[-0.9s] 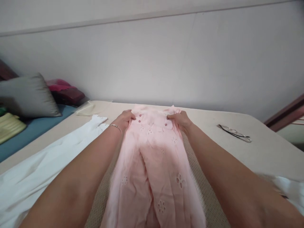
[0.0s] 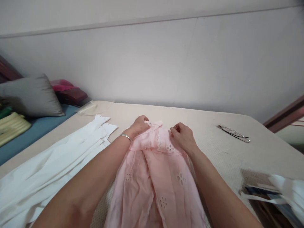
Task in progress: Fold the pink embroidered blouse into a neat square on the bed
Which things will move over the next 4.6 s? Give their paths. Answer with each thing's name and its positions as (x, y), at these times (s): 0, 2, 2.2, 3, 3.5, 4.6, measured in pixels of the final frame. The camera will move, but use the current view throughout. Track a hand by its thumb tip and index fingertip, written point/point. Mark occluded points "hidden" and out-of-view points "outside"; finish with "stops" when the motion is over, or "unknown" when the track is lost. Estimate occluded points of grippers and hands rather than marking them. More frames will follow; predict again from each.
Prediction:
pink embroidered blouse: (156, 184) (154, 192) (155, 193) (155, 197) (154, 209) outside
left hand: (150, 126)/(149, 121) (130, 134)/(128, 135) (131, 132)/(127, 130) (154, 146)/(155, 134) (156, 149)/(155, 136) outside
right hand: (173, 128)/(173, 131) (178, 137)/(181, 132) (177, 135)/(181, 131) (171, 133)/(170, 127) (163, 147)/(163, 135) outside

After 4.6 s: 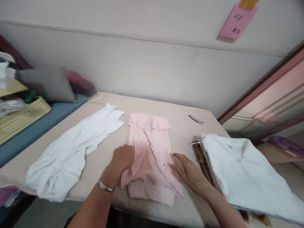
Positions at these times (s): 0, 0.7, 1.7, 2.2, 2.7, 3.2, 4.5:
left hand: (133, 153)/(131, 156) (127, 158)/(125, 160) (132, 146)/(128, 149) (128, 172)/(130, 165) (122, 163)/(121, 160) (126, 195)/(136, 191) (125, 186)/(133, 181)
right hand: (175, 165)/(173, 156) (175, 162)/(175, 168) (174, 150)/(175, 160) (173, 184)/(170, 178) (173, 173)/(177, 174) (173, 210)/(166, 205) (180, 199)/(171, 196)

